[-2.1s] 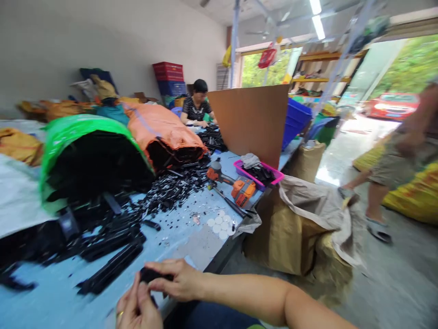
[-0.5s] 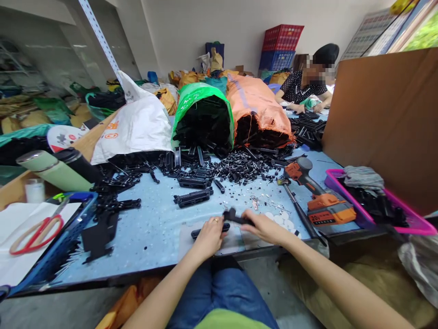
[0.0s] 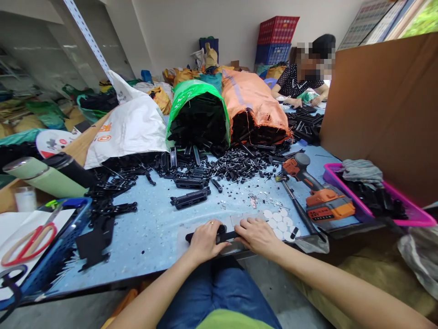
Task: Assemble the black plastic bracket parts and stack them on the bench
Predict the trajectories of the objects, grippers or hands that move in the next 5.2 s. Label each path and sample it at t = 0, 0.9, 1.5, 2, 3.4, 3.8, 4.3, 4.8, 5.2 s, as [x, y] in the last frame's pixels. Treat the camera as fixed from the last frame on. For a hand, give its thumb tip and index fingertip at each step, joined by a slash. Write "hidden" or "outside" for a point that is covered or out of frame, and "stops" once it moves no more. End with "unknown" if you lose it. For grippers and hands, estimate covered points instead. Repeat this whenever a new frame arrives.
black plastic channel bracket: [205, 235] [220, 225] [220, 225] [219, 225] [221, 229] [222, 235] [217, 244] [196, 222] [191, 189]
long black plastic bracket arm: [238, 234] [248, 230] [248, 230] [248, 230] [242, 227] [243, 235] [236, 247] hidden hidden
left hand: [231, 242]/[223, 227] [237, 181]/[241, 182] [200, 221]/[198, 217] [200, 223]/[203, 218] [238, 233]/[236, 220] [238, 236]/[236, 223] [215, 236]/[213, 242] [200, 228]/[200, 211] [173, 182]/[167, 177]
right hand: [236, 238]/[241, 233] [266, 176]/[265, 175] [244, 207]/[242, 207] [240, 221]/[235, 219] [245, 235]/[237, 218] [245, 239]/[237, 223] [243, 249]/[244, 240] [194, 184]/[194, 177] [195, 148]/[196, 149]

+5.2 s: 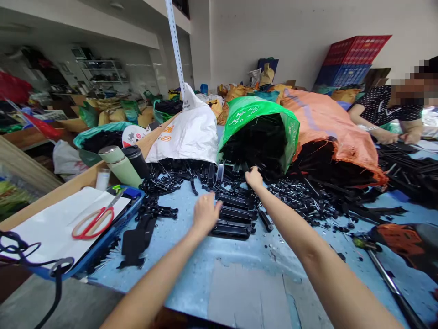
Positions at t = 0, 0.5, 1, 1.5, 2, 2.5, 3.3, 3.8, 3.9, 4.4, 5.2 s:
black plastic channel bracket: [249, 171] [269, 234] [295, 302] [298, 308] [272, 289] [270, 294] [255, 295] [252, 297] [254, 295] [277, 290] [277, 290]
short black plastic link arm: [194, 187] [206, 191] [265, 280] [290, 299] [257, 298] [260, 315] hidden hidden hidden [264, 307] [264, 307]
long black plastic bracket arm: hidden hidden hidden hidden hidden [406, 217] outside outside outside outside outside
left hand: [219, 204]/[214, 195] [211, 197]/[209, 200] [272, 284]/[274, 263] [286, 302]/[287, 272] [253, 274]/[241, 255] [260, 288]/[278, 285] [287, 325]/[280, 296] outside/[277, 302] outside/[281, 294] [309, 229]/[302, 224] [245, 271]/[249, 263]
right hand: [248, 170]/[247, 169] [264, 220]/[257, 216] [289, 291]/[274, 256] [303, 321]/[292, 273] [287, 256]/[282, 235] [348, 206]/[356, 204] outside/[306, 328] outside/[301, 319] [304, 328]/[304, 316] [335, 275]/[332, 267] [305, 295]/[300, 291]

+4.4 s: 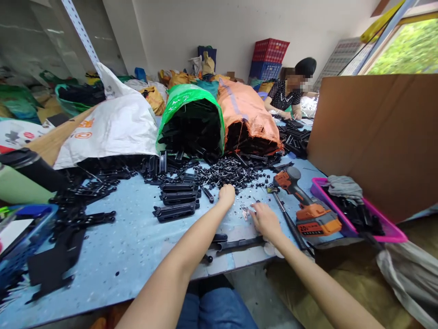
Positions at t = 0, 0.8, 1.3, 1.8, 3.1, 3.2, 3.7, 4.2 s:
black plastic channel bracket: [214, 239] [214, 239] [206, 241] [207, 240] [207, 239] [207, 241] [211, 239] [211, 278]
left hand: [237, 191]/[233, 189] [182, 236]/[185, 229] [184, 244]/[188, 236] [186, 247]/[192, 239] [198, 254]/[197, 261] [207, 254]/[206, 249] [220, 245]/[210, 238] [179, 300]/[199, 251]
right hand: [249, 215]/[249, 210] [227, 233]/[225, 233] [225, 235]/[223, 234] [226, 240]/[224, 239] [194, 252]/[187, 240] [213, 257]/[208, 235] [236, 250]/[246, 241] [200, 242]/[190, 237]

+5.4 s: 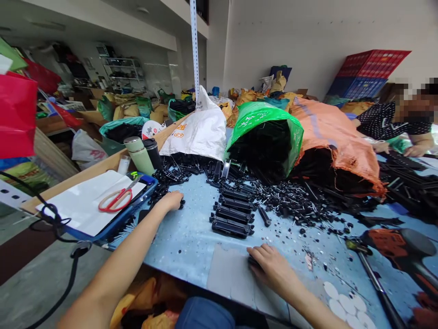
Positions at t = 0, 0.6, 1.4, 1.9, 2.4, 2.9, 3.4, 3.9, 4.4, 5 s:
black plastic channel bracket: [259, 265] [265, 267] [269, 274] [274, 286] [286, 289] [288, 280] [280, 259] [257, 264] [258, 264] [250, 276]
short black plastic link arm: hidden [212, 247] [230, 258] [259, 281] [273, 279] [280, 276] [276, 255] [241, 269] hidden hidden
long black plastic bracket arm: hidden hidden hidden hidden hidden hidden hidden hidden [321, 192] [317, 267]
right hand: [258, 264]/[249, 255] [265, 274]/[261, 254] [268, 265]/[263, 250] [274, 262]/[266, 255] [282, 278]/[271, 253] [284, 283]/[283, 253] [275, 269]/[282, 241] [293, 197]/[297, 191] [315, 197]/[329, 200] [302, 266]/[285, 252]

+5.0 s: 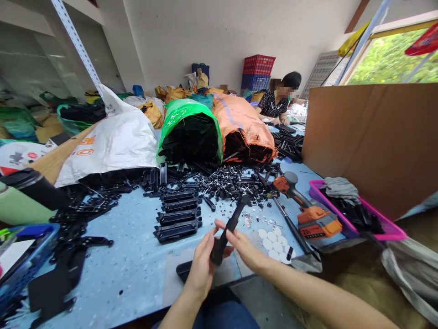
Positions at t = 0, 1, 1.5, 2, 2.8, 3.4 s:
black plastic channel bracket: [194, 268] [198, 269] [217, 251] [217, 251] [212, 251] [212, 253]
long black plastic bracket arm: [230, 228] [236, 269] [245, 258] [242, 262] stops
left hand: [215, 237]/[218, 230] [227, 279]/[220, 262] [242, 211]/[244, 208] [214, 220]/[219, 219] [191, 247]/[199, 245] [193, 252]/[200, 244]
right hand: [229, 232]/[220, 228] [233, 274]/[237, 265] [242, 264]/[245, 255] [270, 207]/[268, 204] [233, 249]/[227, 249] [236, 255]/[226, 247]

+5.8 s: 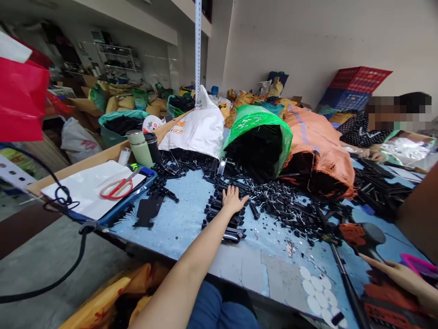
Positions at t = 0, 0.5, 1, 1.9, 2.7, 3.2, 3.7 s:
orange cordless impact driver: [378, 265] [304, 216] [247, 179] [239, 190] [226, 207] [227, 224] [270, 193]
left hand: [249, 197]/[238, 188] [248, 216]/[237, 199] [250, 220]/[239, 201] [249, 224]/[237, 207] [245, 244]/[233, 218] [243, 243]/[236, 228] [234, 210]/[232, 197]

